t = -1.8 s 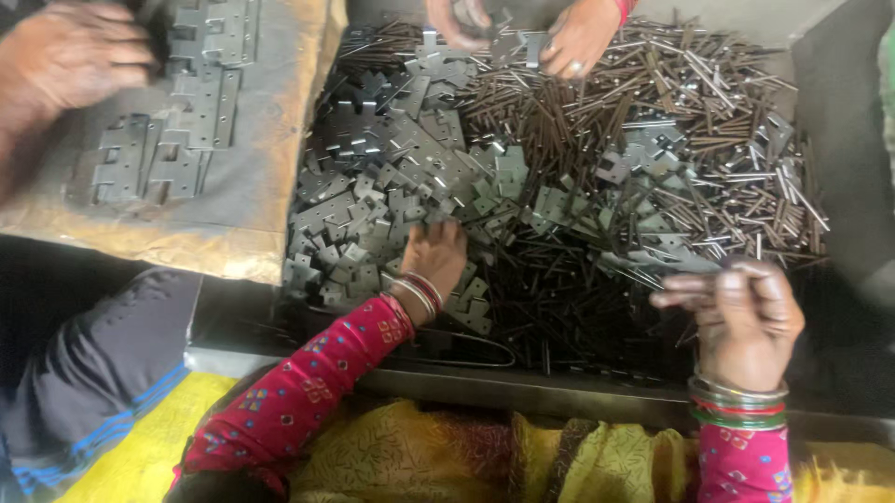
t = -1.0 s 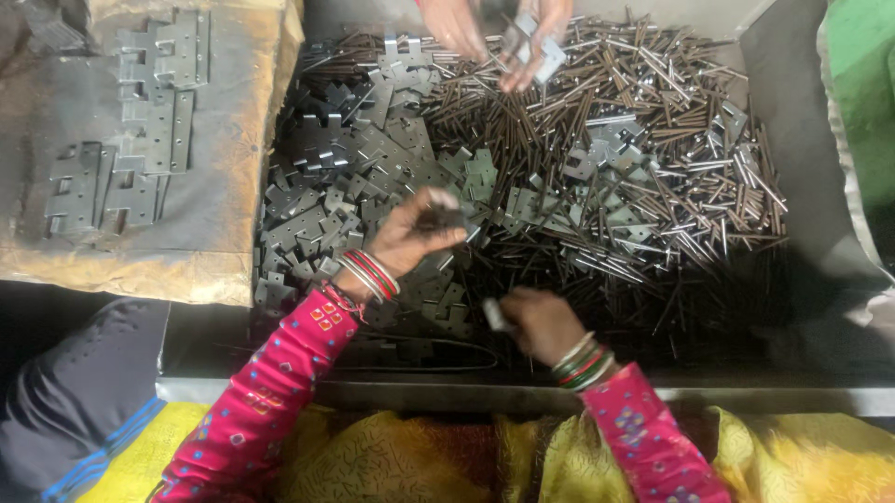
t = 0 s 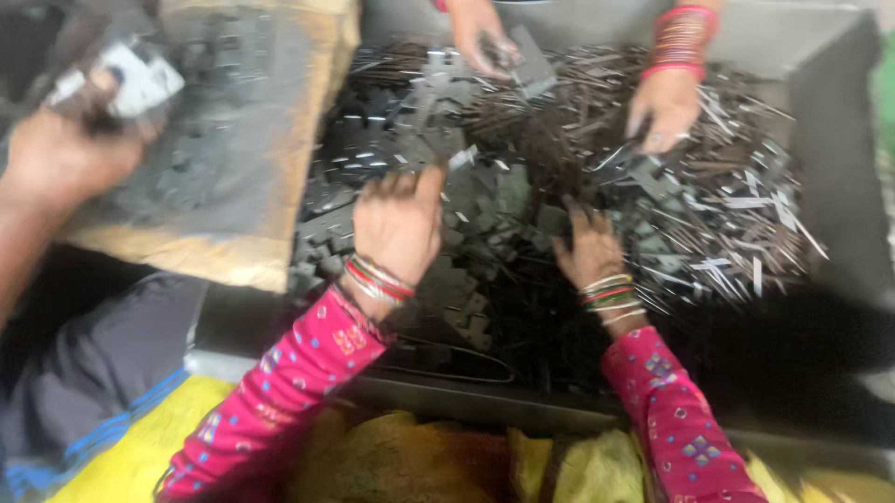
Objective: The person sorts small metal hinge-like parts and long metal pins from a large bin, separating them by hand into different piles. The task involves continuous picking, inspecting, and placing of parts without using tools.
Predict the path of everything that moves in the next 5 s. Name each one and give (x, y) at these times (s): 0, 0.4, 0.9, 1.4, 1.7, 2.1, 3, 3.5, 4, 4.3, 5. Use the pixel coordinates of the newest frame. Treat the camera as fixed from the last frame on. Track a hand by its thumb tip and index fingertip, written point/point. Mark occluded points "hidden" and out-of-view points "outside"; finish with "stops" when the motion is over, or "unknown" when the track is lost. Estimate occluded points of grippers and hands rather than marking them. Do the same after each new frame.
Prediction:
steel hinge leaf: (447, 151) (247, 107) (238, 106) hidden hidden hidden hidden hidden hidden hidden hidden
steel hinge leaf: (442, 148) (243, 107) (234, 106) hidden hidden hidden hidden hidden hidden hidden hidden
steel hinge leaf: hidden (551, 228) (675, 231) (564, 263) (582, 242) (652, 272) (283, 114) (200, 163) (200, 163) (200, 163) hidden
steel hinge leaf: hidden hidden hidden (478, 241) (485, 241) (475, 189) (277, 115) (195, 163) (195, 163) (195, 163) hidden
steel hinge leaf: hidden hidden (566, 227) (566, 227) (566, 227) (566, 227) (566, 227) (566, 227) (561, 226) (596, 213) (576, 230)
left hand: (425, 205)/(429, 181) (242, 123)/(223, 93) (457, 267)/(460, 261) (473, 246)/(476, 235) (484, 230)/(484, 221) (461, 215)/(460, 176) (268, 142)/(258, 102) (393, 197)/(384, 182) (462, 273)/(464, 264) (470, 258)/(466, 248) (479, 257)/(499, 232)
right hand: (552, 243)/(571, 206) (554, 250)/(569, 207) (724, 220)/(684, 206) (559, 261)/(563, 251) (570, 249)/(579, 239) (663, 237)/(655, 233) (576, 235)/(579, 201) (566, 239)/(573, 225) (558, 240)/(569, 231) (605, 213)/(593, 214) (569, 239)/(573, 236)

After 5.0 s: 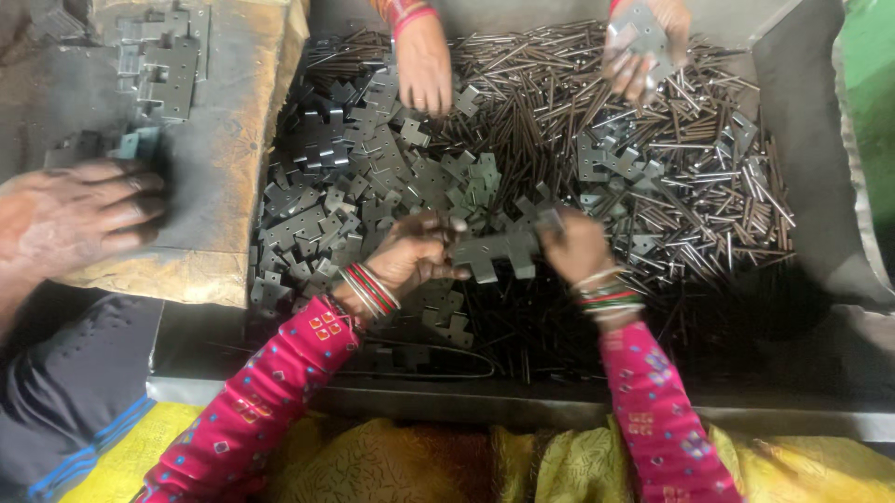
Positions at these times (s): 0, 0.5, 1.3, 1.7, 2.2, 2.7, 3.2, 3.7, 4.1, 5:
steel hinge leaf: (543, 215) (607, 199) (546, 235) (429, 197) (166, 145) (144, 145) hidden hidden hidden hidden
steel hinge leaf: (494, 254) (500, 280) (481, 219) (425, 195) (163, 146) (139, 146) hidden hidden hidden hidden
steel hinge leaf: hidden hidden hidden hidden hidden (645, 195) (629, 207) (613, 218) (473, 236) (205, 118)
steel hinge leaf: hidden hidden hidden hidden hidden hidden (412, 218) (406, 179) (463, 239) (198, 119)
left hand: (442, 253)/(462, 225) (498, 287)/(487, 258) (486, 254)/(479, 219) (407, 224)/(404, 195) (161, 158)/(134, 133) (426, 267)/(427, 262) (401, 249)/(410, 244) (393, 184)/(403, 172) (463, 270)/(457, 237) (203, 146)/(174, 136)
right hand: (535, 225)/(540, 222) (574, 196)/(582, 195) (536, 231)/(513, 224) (527, 213)/(545, 190) (542, 201)/(553, 188) (679, 177)/(662, 179) (488, 266)/(490, 250) (608, 188)/(598, 191) (479, 249)/(471, 230) (615, 219)/(651, 199)

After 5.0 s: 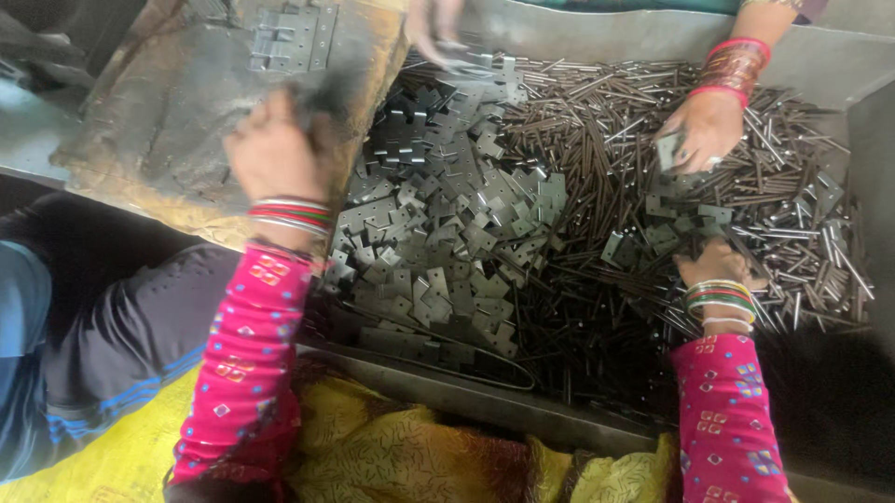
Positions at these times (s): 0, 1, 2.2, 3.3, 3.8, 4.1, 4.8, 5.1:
steel hinge leaf: hidden (784, 263) (726, 238) (534, 223) (288, 106) (319, 134) stops
steel hinge leaf: hidden hidden (540, 215) (528, 223) (284, 105) (314, 133) stops
steel hinge leaf: hidden hidden hidden hidden (651, 241) (699, 227) (593, 271) (541, 303)
left hand: (315, 125)/(293, 112) (489, 284)/(489, 273) (494, 186)/(512, 196) (491, 248)/(503, 208) (275, 137)/(259, 107) (423, 222)/(423, 211) (476, 248)/(484, 246) (490, 207)/(491, 190)
right hand: (672, 259)/(713, 247) (807, 248)/(800, 234) (716, 231)/(721, 229) (657, 244)/(667, 231) (641, 245)/(656, 241) (752, 218)/(745, 227) (579, 278)/(588, 272) (548, 316)/(557, 306)

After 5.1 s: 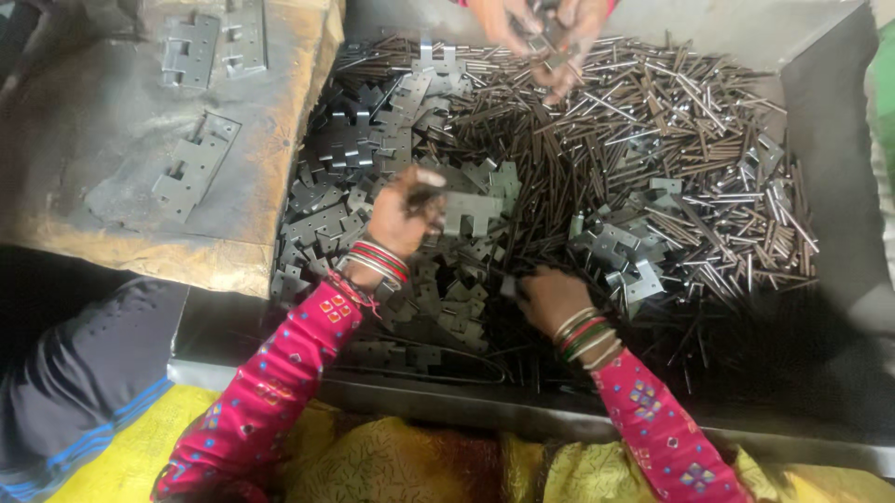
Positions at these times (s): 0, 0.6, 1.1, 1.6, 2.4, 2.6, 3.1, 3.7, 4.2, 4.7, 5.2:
steel hinge leaf: (515, 286) (641, 245) (514, 252) (193, 126) (202, 167) (202, 167) (202, 167) (202, 167) (202, 167) (202, 167) hidden
steel hinge leaf: (466, 212) (491, 234) (499, 254) (187, 127) (196, 167) (196, 167) (196, 167) (196, 167) (196, 167) (196, 167) hidden
steel hinge leaf: hidden hidden hidden (618, 214) (694, 228) (608, 219) (589, 231) (521, 252) (327, 94) (152, 150) (152, 150)
steel hinge leaf: hidden hidden hidden hidden hidden hidden (449, 213) (513, 254) (321, 94) (146, 150) (146, 150)
steel hinge leaf: hidden hidden hidden hidden hidden hidden hidden hidden (614, 210) (612, 191) (661, 220)
left hand: (442, 198)/(440, 180) (474, 214)/(484, 231) (500, 270)/(494, 234) (161, 145)/(146, 111) (465, 287)/(464, 279) (467, 279)/(464, 269) (455, 221)/(451, 182) (514, 288)/(511, 250) (317, 154)/(315, 124) (335, 172)/(324, 162) (462, 273)/(462, 264)
right hand: (521, 299)/(529, 287) (651, 210)/(633, 207) (511, 256)/(498, 246) (607, 218)/(619, 213) (701, 210)/(679, 202) (586, 238)/(580, 230) (566, 237)/(572, 229) (536, 241)/(531, 225) (591, 228)/(608, 214) (654, 184)/(658, 171) (664, 201)/(641, 203)

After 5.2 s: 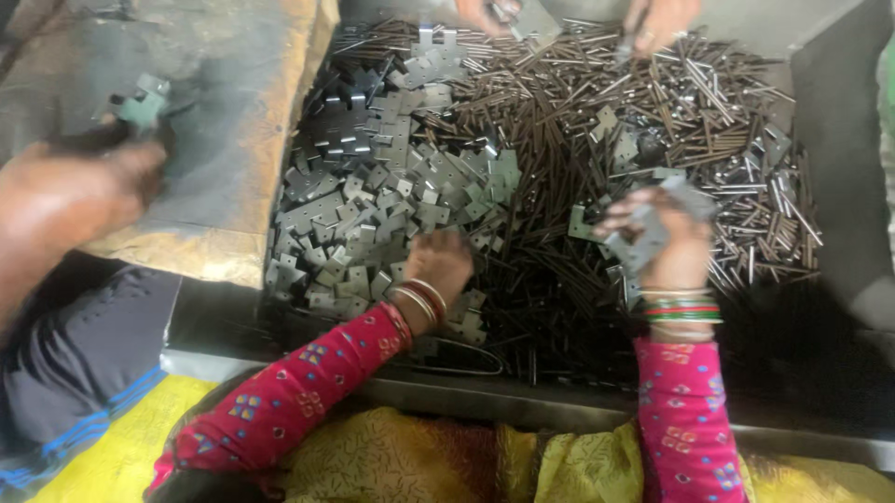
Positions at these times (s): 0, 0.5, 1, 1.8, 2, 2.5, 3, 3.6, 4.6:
steel hinge leaf: (654, 224) (530, 246) (612, 242) (226, 98) (211, 98) hidden hidden hidden hidden
steel hinge leaf: hidden hidden (475, 216) (219, 98) (206, 98) hidden hidden hidden hidden
steel hinge leaf: hidden hidden hidden hidden (642, 246) (740, 259) (584, 259) (691, 245) (469, 222)
steel hinge leaf: hidden hidden hidden hidden hidden hidden (480, 274) (468, 259) (463, 219)
left hand: (456, 271)/(455, 262) (461, 267)/(464, 252) (469, 209)/(472, 199) (212, 138)/(194, 95) (240, 120)/(198, 90) (477, 304)/(481, 293) (474, 258)/(478, 253) (473, 252)/(474, 233) (447, 233)/(456, 200)
right hand: (657, 205)/(635, 206) (535, 262)/(543, 248) (608, 210)/(590, 208) (639, 264)/(662, 252) (618, 248)/(628, 239) (795, 223)/(767, 232) (582, 281)/(592, 262) (694, 220)/(686, 217) (626, 247)/(652, 226)

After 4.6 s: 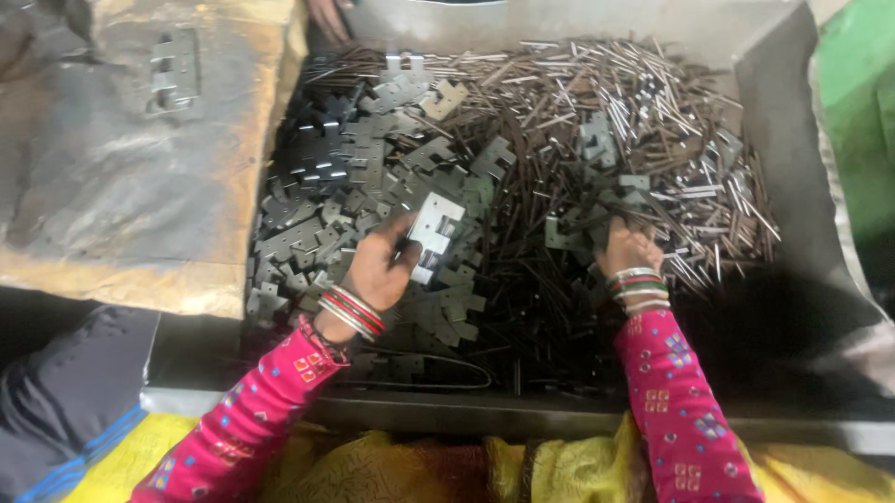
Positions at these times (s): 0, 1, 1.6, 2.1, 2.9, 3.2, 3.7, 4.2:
steel hinge leaf: (436, 236) (139, 193) stops
steel hinge leaf: (431, 233) (134, 192) stops
steel hinge leaf: hidden (568, 211) (538, 257) (558, 234) (471, 262) (456, 251) (160, 136) (137, 188)
steel hinge leaf: hidden hidden hidden (426, 265) (465, 263) (452, 250) (153, 137) (131, 189)
steel hinge leaf: hidden hidden hidden hidden hidden (579, 240) (580, 229) (587, 211)
left hand: (415, 249)/(422, 216) (288, 209)/(283, 188) (442, 293)/(448, 280) (423, 244)/(426, 227) (456, 282)/(452, 243) (438, 273)/(445, 239) (131, 170)/(122, 132) (359, 235)/(363, 228)
right hand: (593, 251)/(616, 229) (597, 212)/(593, 204) (531, 260)/(553, 256) (543, 238)/(553, 232) (525, 260)/(534, 249) (593, 263)/(619, 251) (611, 204)/(612, 205) (630, 200)/(625, 198)

